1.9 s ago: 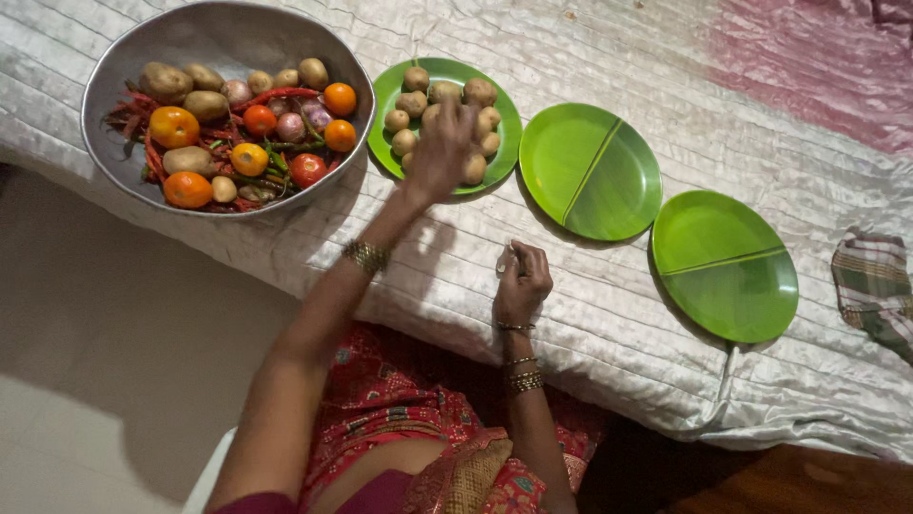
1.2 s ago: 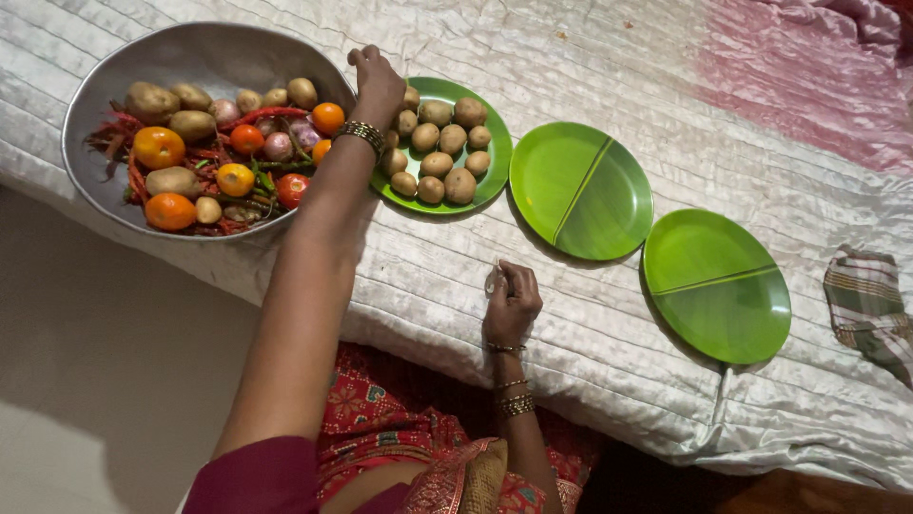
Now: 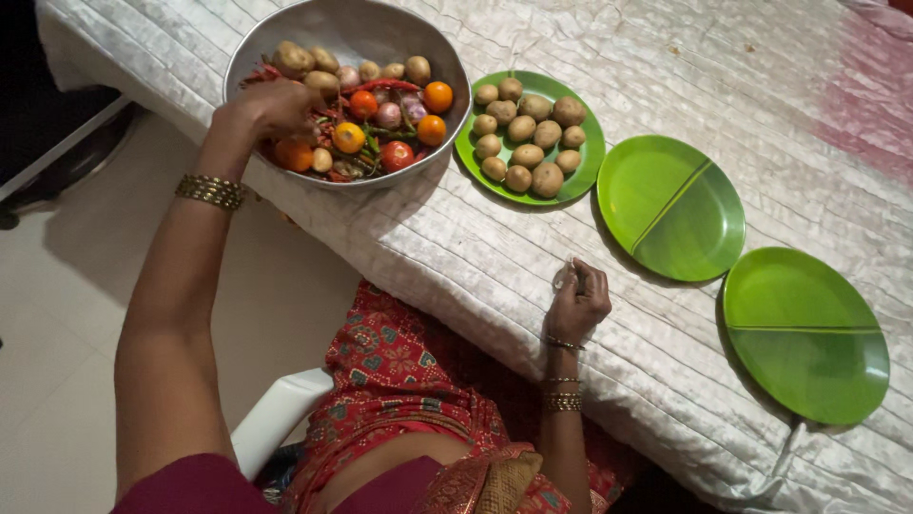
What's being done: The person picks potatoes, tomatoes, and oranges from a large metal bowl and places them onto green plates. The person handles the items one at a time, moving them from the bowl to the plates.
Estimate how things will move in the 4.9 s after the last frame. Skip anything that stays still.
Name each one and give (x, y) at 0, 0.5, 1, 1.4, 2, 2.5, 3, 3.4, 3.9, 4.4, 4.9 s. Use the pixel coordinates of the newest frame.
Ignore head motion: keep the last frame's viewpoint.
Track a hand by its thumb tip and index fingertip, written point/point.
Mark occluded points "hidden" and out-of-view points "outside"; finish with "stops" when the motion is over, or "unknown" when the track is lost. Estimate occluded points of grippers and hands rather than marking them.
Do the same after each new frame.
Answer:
small pale potato: (321, 160) (321, 163) (337, 97) (545, 223) (562, 250) stops
small white wiping cloth: (564, 274) (560, 274) (558, 274) (578, 274) (578, 269) (554, 255) (554, 254) (569, 258) (582, 266) stops
left hand: (318, 133)/(318, 118) (317, 170)/(316, 147) (353, 134)/(335, 86) (538, 245)/(554, 215) (552, 266)/(564, 242) (546, 271)/(566, 242) (552, 271)/(568, 241) (559, 272)/(574, 250) (558, 272)/(567, 247) stops
right hand: (573, 271)/(573, 261) (571, 273)/(572, 260) (567, 269)/(569, 260) (582, 274)/(590, 265) (583, 269)/(589, 259) (555, 274)/(557, 255) (554, 269)/(556, 257) (569, 270)/(575, 260) stops

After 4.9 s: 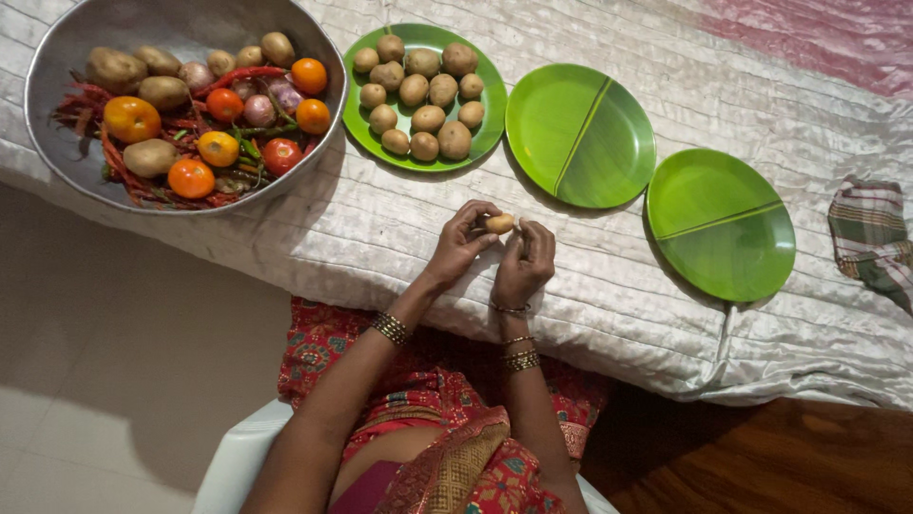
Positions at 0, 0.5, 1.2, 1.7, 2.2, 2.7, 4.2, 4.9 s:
small white wiping cloth: (515, 227) (500, 229) (500, 224) (498, 222) (496, 228) (495, 227) hidden hidden
right hand: (516, 234)/(521, 221) (507, 236)/(509, 224) (500, 240)/(501, 226) (499, 243)/(500, 227) (500, 242)/(499, 225) (491, 243)/(493, 227) (505, 250)/(501, 231) (506, 253)/(502, 230)

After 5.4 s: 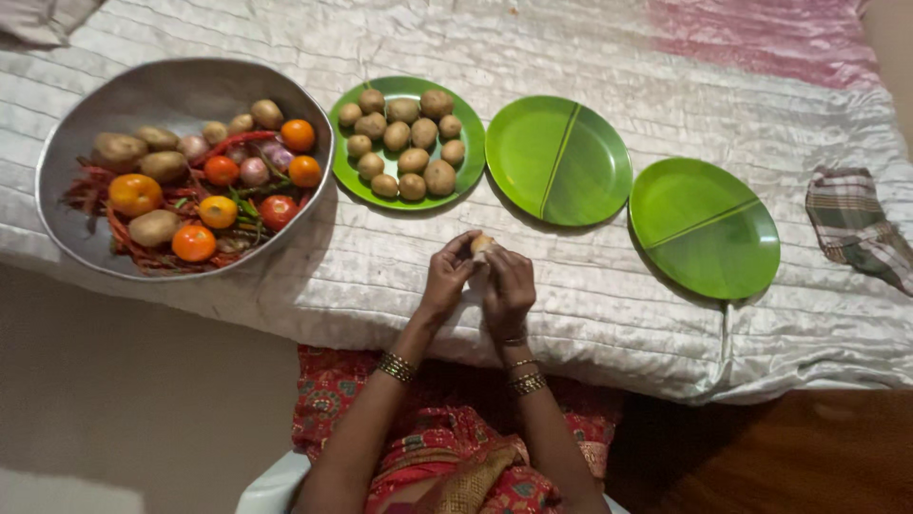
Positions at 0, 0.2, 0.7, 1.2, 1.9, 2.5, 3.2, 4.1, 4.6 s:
left hand: (481, 261)/(482, 235) (481, 260)/(481, 236) (484, 263)/(486, 237) (484, 263)/(487, 237) (478, 255)/(482, 229) (476, 256)/(477, 240) (473, 253)/(476, 243) (462, 246)/(474, 234) (472, 252)/(477, 234)

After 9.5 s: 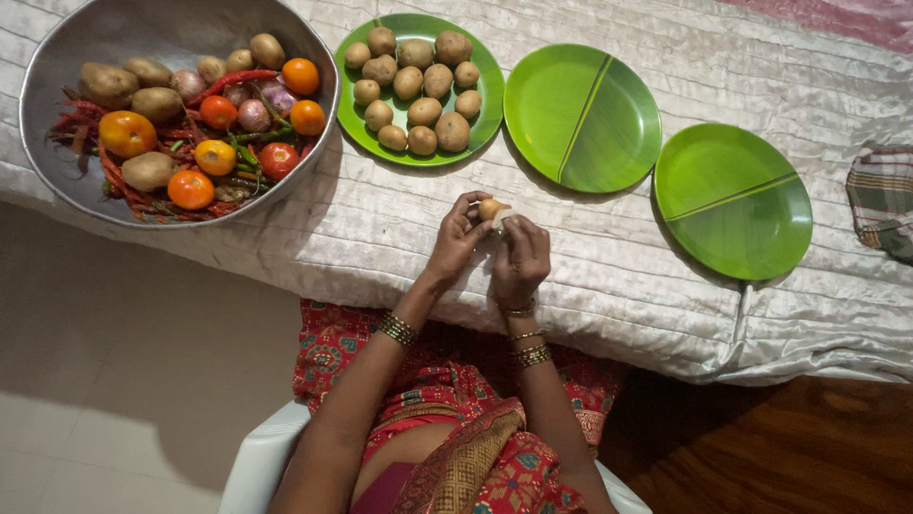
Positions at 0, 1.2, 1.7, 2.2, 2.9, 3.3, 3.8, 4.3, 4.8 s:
small pale potato: (489, 208) (487, 205) (417, 108) (412, 107) (405, 106) stops
small white wiping cloth: (502, 218) (498, 221) (497, 226) (495, 231) stops
left hand: (493, 223)/(493, 197) (490, 219)/(485, 193) (431, 123)/(407, 98) (415, 103)/(394, 83) (377, 175)/(371, 160) (268, 165)/(245, 154) (217, 184)/(185, 164) (229, 201)/(206, 178) (223, 194)/(189, 170)

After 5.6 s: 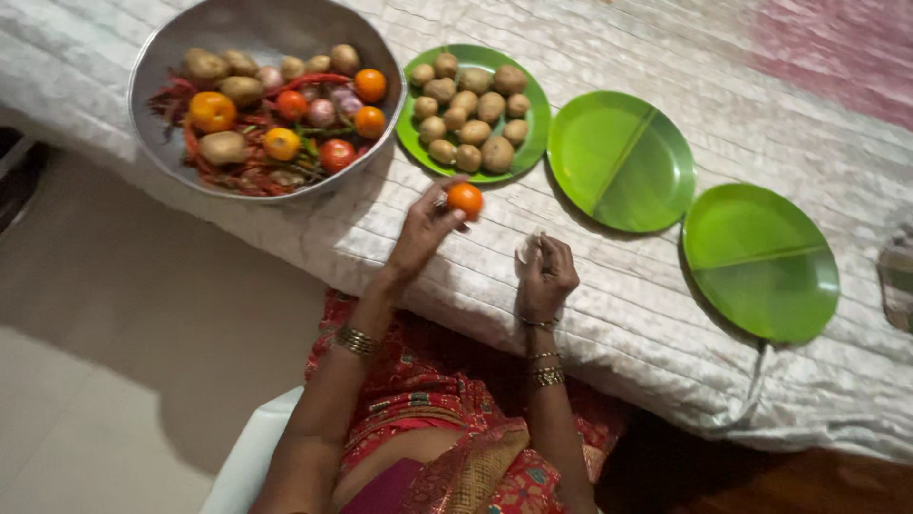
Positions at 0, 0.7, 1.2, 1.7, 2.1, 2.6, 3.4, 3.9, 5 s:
orange tomato: (464, 200) (515, 242) (517, 241) (515, 244) (516, 243) (518, 245) (516, 245) (516, 246) (515, 237)
left hand: (461, 212)/(462, 176) (514, 261)/(520, 224) (512, 261)/(520, 226) (516, 263)/(520, 226) (514, 260)/(520, 227) (518, 262)/(520, 228) (516, 264)/(520, 227) (519, 265)/(520, 227) (516, 260)/(514, 222)
right hand: (537, 247)/(538, 236) (525, 253)/(528, 241) (520, 259)/(519, 246) (526, 250)/(524, 243) (526, 257)/(523, 245) (533, 255)/(528, 239) (530, 263)/(527, 241) (536, 260)/(533, 237) (526, 262)/(523, 243)

